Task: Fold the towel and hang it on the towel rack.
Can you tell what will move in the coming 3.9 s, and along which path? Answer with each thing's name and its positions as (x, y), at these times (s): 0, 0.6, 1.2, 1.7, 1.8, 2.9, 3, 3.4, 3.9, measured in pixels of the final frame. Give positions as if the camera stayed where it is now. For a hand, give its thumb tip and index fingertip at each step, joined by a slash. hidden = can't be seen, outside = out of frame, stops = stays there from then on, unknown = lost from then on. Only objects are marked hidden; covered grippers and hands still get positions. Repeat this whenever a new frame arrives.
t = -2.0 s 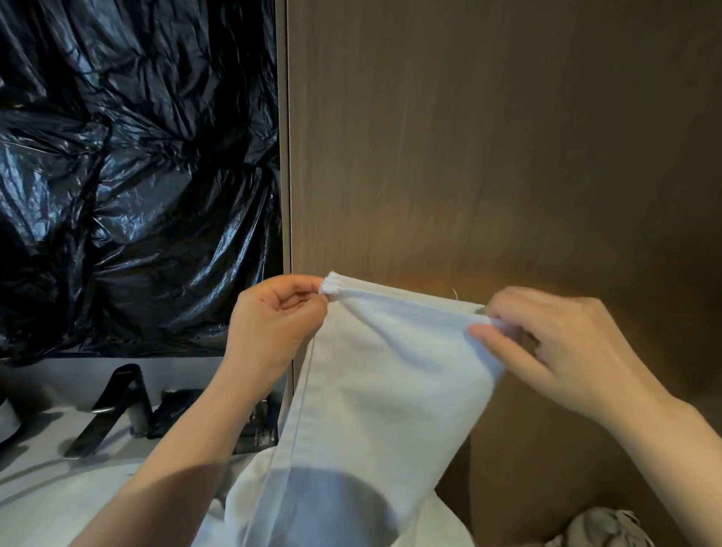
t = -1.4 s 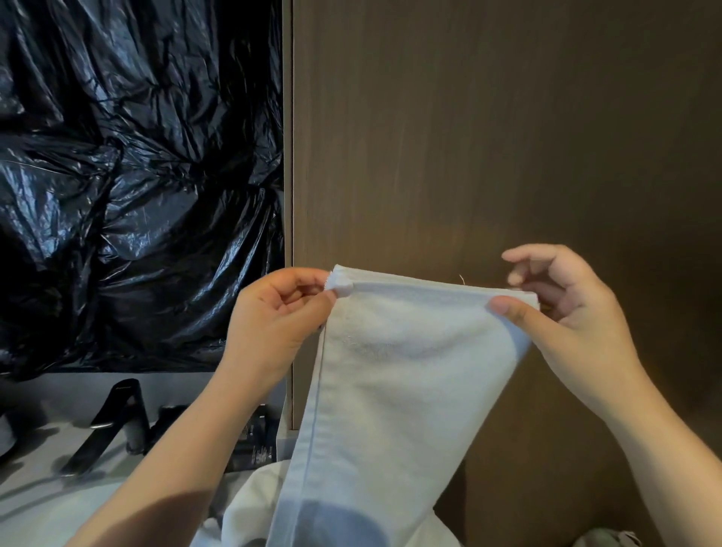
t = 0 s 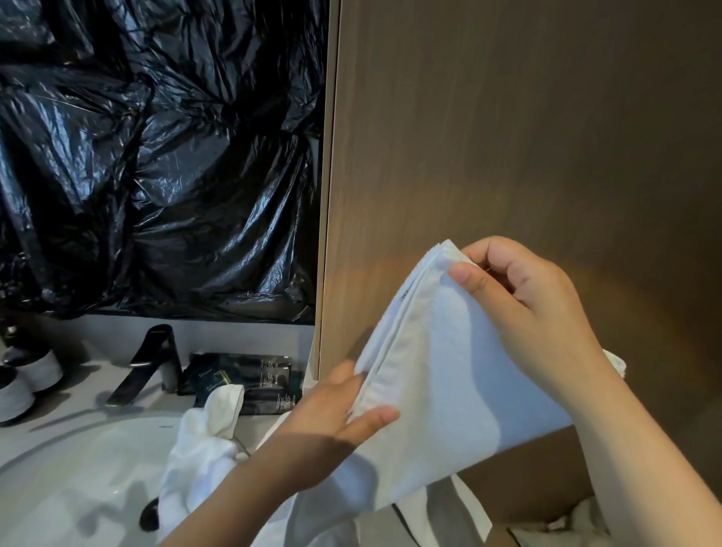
white hand towel: (440, 400) (371, 431) (349, 494) (333, 503) (330, 498) (314, 503) (315, 503) (323, 497) (309, 502)
left hand: (394, 409)/(397, 377) (331, 372)/(307, 398) (320, 446)/(301, 443) (289, 437)/(276, 452) (295, 438)/(287, 447) (287, 450)/(290, 437) (287, 437)/(293, 421) (272, 432)/(272, 442) (234, 407)/(228, 395)
right hand: (454, 262)/(449, 282) (485, 287)/(474, 309) (470, 412)/(466, 435) (439, 424)/(452, 415) (398, 431)/(403, 406) (335, 446)/(342, 419) (330, 442)/(343, 407) (367, 431)/(360, 416) (328, 434)/(308, 418)

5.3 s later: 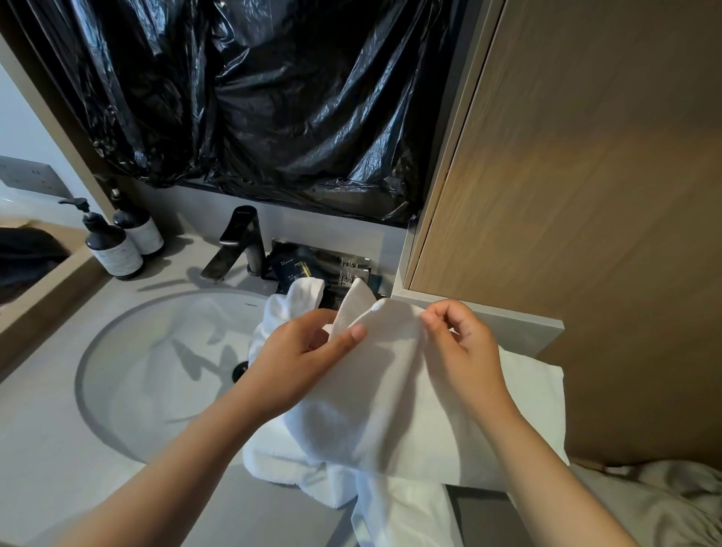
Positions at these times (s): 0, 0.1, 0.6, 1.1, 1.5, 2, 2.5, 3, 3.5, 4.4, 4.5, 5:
white hand towel: (400, 406) (401, 404) (399, 408) (404, 413) (395, 427) (386, 436) (384, 429) (380, 418) (389, 400) (424, 392) (425, 386) (484, 285)
left hand: (366, 328)/(359, 331) (371, 334)/(364, 328) (362, 342)/(313, 365) (310, 334)/(328, 349) (322, 343)/(312, 297) (316, 425)/(318, 432) (311, 379)/(302, 403) (321, 327)/(325, 318) (340, 303)/(315, 321) (342, 272)/(309, 300) (336, 267)/(305, 298) (293, 177)/(287, 223)
right hand: (423, 311)/(425, 328) (434, 307)/(432, 325) (403, 301)/(402, 321) (410, 315)/(410, 339) (391, 338)/(399, 371) (354, 331)/(360, 352) (329, 336)/(343, 347) (338, 322)/(341, 330) (396, 334)/(425, 358) (525, 364)/(559, 398) (545, 352)/(564, 387) (720, 268)/(684, 268)

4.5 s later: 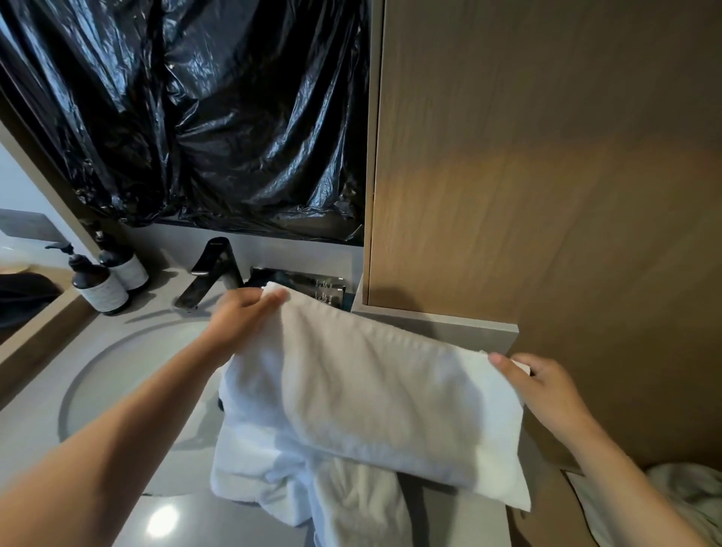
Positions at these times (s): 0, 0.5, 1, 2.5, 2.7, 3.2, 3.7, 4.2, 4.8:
white hand towel: (378, 397) (403, 295) (404, 415) (377, 419) (379, 421) (385, 419) (328, 345) (157, 169) (295, 334)
left hand: (290, 288)/(262, 319) (220, 211)/(222, 252) (294, 313)/(287, 329) (304, 383)/(296, 406) (300, 388)/(278, 411) (266, 378)/(247, 407) (199, 221)/(198, 238) outside (271, 270)/(251, 267)
right hand: (491, 356)/(518, 390) (616, 264)/(592, 267) (549, 381)/(539, 381) (354, 291)/(347, 303) (366, 291)/(358, 301) (364, 284)/(357, 298) (336, 158)/(331, 177) outside (422, 222)/(400, 222)

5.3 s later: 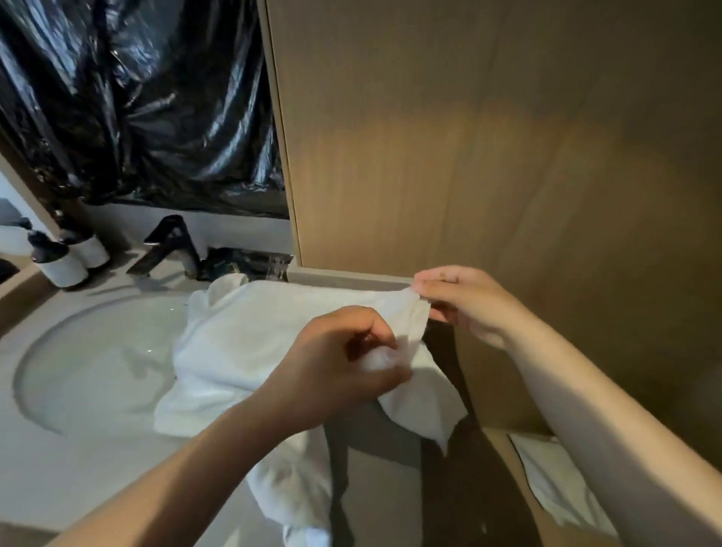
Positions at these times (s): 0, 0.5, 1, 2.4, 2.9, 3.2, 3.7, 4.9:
white hand towel: (288, 333) (314, 349) (309, 365) outside hidden hidden hidden hidden
left hand: (414, 365)/(396, 356) (345, 358)/(351, 354) (321, 345)/(327, 337) unknown
right hand: (414, 289)/(409, 284) (422, 330)/(425, 315) (421, 357)/(415, 369) unknown

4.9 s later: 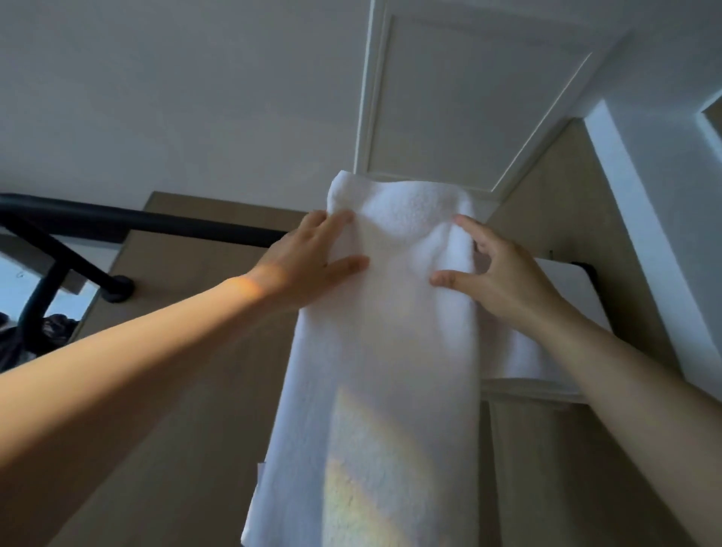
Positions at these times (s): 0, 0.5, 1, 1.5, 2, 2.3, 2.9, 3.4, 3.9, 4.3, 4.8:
white hand towel: (384, 372) (375, 373) (379, 376) (369, 377) (365, 383) (368, 338) (371, 308) (364, 309) (364, 304) (354, 300) (354, 303)
left hand: (365, 257)/(352, 208) (332, 215)/(313, 238) (329, 230)/(308, 216) (327, 262)/(305, 251) (327, 262)/(301, 224) (330, 218)/(332, 210) (338, 195)/(310, 206) (329, 280)/(320, 300) (334, 297)/(325, 315) (319, 308)/(320, 331) (323, 316)/(319, 318)
right hand: (428, 274)/(453, 209) (411, 230)/(421, 252) (379, 253)/(403, 236) (393, 236)/(419, 230) (419, 308)/(412, 340) (424, 248)/(426, 268) (387, 246)/(401, 234) (390, 253)/(409, 231) (406, 316)/(432, 313) (402, 292)/(413, 295) (415, 334)/(403, 355)

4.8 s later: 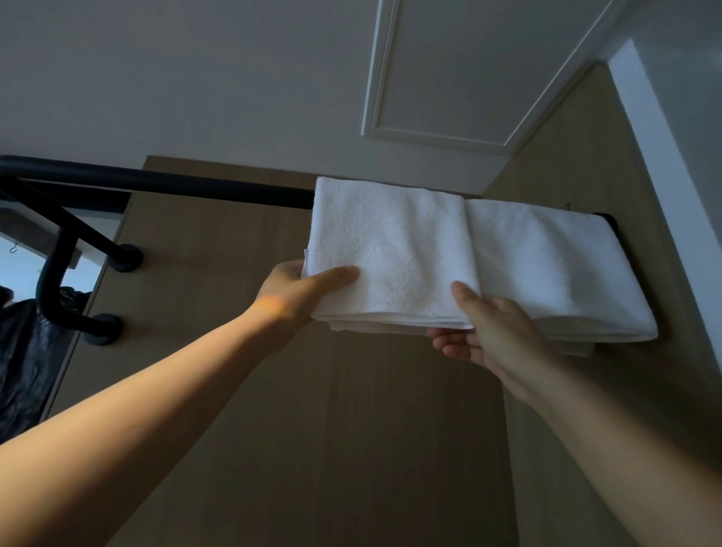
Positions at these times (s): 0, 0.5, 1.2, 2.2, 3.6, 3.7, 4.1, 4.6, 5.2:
white hand towel: (391, 257) (382, 257) (408, 258) (400, 260) hidden hidden hidden hidden hidden
left hand: (356, 273)/(349, 276) (340, 271)/(341, 288) (345, 279)/(345, 290) (361, 380)/(333, 371) unknown
right hand: (447, 287)/(434, 309) (434, 298)/(422, 302) (469, 293)/(474, 299) (425, 435)/(435, 430) unknown

